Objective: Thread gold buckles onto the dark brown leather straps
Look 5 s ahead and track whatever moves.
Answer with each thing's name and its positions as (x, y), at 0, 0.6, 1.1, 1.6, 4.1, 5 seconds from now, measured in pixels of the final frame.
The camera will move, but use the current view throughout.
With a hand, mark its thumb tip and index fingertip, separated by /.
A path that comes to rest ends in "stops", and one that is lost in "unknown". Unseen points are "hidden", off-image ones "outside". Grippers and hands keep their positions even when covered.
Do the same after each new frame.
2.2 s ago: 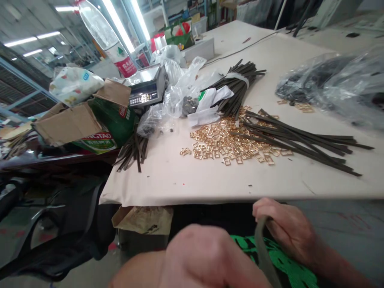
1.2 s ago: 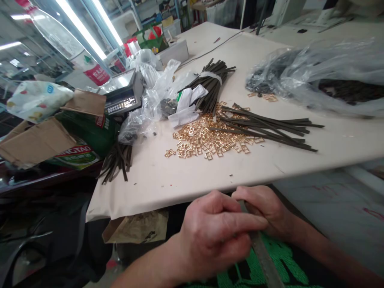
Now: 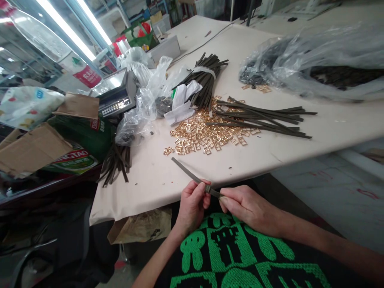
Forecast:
dark brown leather strap with gold buckle: (205, 187) (206, 184) (205, 188) (201, 188) (284, 144) (267, 149)
left hand: (206, 182)/(210, 184) (218, 195)/(222, 194) (219, 203)/(221, 198) (216, 199)/(216, 197) unknown
right hand: (222, 199)/(230, 215) (219, 201)/(219, 214) (215, 202)/(217, 214) (220, 205)/(222, 215) (272, 143)/(270, 145) (236, 155)/(233, 152)

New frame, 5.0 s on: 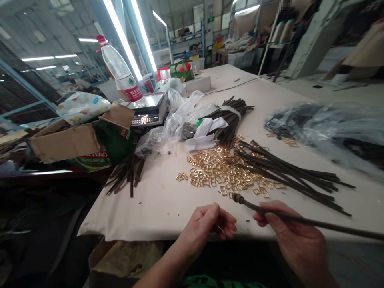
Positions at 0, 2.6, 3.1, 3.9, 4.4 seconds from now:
dark brown leather strap: hidden hidden hidden (294, 186) (252, 243)
small clear plastic bag: (150, 142) (167, 156) (163, 156) (156, 155) (156, 155)
left hand: (221, 203)/(236, 222) (168, 159)/(167, 166) unknown

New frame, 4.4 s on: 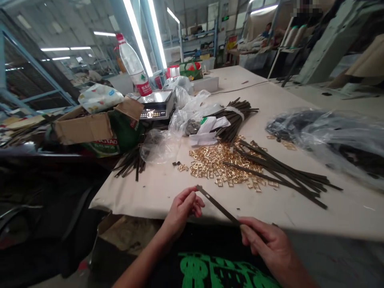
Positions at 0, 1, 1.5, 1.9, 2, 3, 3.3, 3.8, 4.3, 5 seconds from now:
dark brown leather strap: (239, 224) (218, 233) (198, 220) (217, 217) (217, 216) (222, 216) (225, 221) (222, 227) (221, 219) (241, 226)
small dark leather keeper loop: (178, 163) (178, 163) (178, 163) (178, 163) (178, 163) (197, 202) (200, 207) (209, 221) hidden hidden
left hand: (196, 191)/(200, 187) (185, 203)/(187, 197) (193, 209)/(198, 201) unknown
right hand: (241, 225)/(233, 221) (214, 233)/(210, 235) (197, 222)/(199, 236) (208, 215)/(209, 221) (209, 214)/(209, 220) (212, 210)/(210, 216) (215, 214)/(211, 220) (209, 223)/(210, 223) (221, 221)/(221, 233) (232, 218)/(233, 234)

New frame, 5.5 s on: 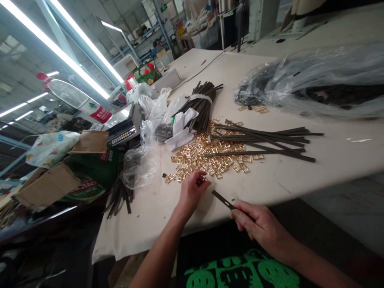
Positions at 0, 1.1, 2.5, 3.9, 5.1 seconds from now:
dark brown leather strap: (243, 214) (208, 221) (202, 224) (202, 226) (205, 228)
gold buckle: (203, 178) (192, 226) (199, 226) (204, 231) (207, 230)
left hand: (207, 182)/(206, 176) (195, 229)/(181, 210) (193, 226)/(191, 220) (201, 225)/(199, 222) (202, 223)/(202, 227)
right hand: (231, 210)/(236, 225) (202, 222)/(201, 229) (200, 223)/(208, 241) (202, 228)/(211, 244) (207, 231)/(212, 241)

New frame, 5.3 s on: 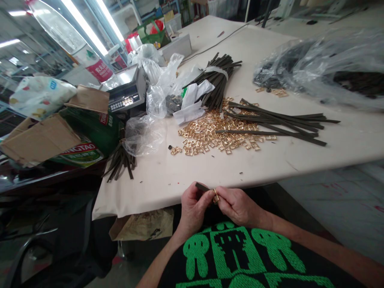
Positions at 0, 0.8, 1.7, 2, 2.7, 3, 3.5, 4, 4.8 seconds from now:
dark brown leather strap: (214, 194) (215, 197) (217, 207) (212, 191) (205, 168) (209, 170) (211, 169) (212, 169) (206, 169)
gold buckle: (216, 196) (216, 195) (212, 208) (204, 195) (204, 185) (210, 188) (212, 190) (212, 187) (209, 187)
small dark leather keeper loop: hidden hidden hidden hidden (206, 165) (209, 167) (211, 170) (212, 172) (206, 172)
left hand: (213, 190)/(209, 196) (198, 190)/(209, 200) (207, 206)/(207, 209) (203, 194)/(203, 202) (203, 186)/(208, 194) (208, 191)/(212, 197) (213, 194)/(215, 204) (212, 190)/(213, 199) (208, 189)/(211, 196)
right hand: (216, 197)/(219, 206) (216, 196)/(218, 210) (217, 207)/(239, 218) (212, 185)/(225, 186) (210, 188)/(207, 190) (213, 191)/(212, 192) (213, 189)/(217, 195) (217, 192)/(211, 195) (216, 190)/(217, 193)

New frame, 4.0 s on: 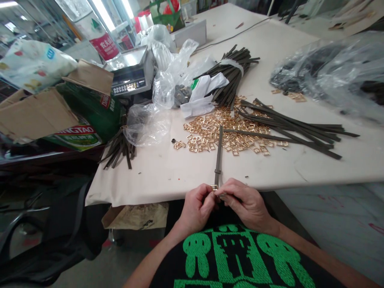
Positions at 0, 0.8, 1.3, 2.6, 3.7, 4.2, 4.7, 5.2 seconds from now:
dark brown leather strap: (218, 169) (211, 168) (217, 171) (211, 165) (207, 150) (208, 192) (215, 206) (217, 209)
gold buckle: (215, 188) (212, 187) (208, 189) (197, 183) (193, 175) (201, 188) (222, 208) (223, 210)
left hand: (215, 191)/(215, 200) (210, 189)/(213, 196) (208, 191)/(209, 200) (195, 185)/(192, 187) (192, 177)/(190, 181) (199, 190)/(197, 189) (220, 212)/(216, 207) (223, 214)/(219, 207)
right hand: (222, 194)/(215, 196) (220, 191)/(221, 195) (213, 192)/(202, 189) (200, 183)/(200, 190) (195, 170)/(201, 173) (211, 192)/(218, 200) (220, 209)/(226, 219) (224, 210)/(229, 221)

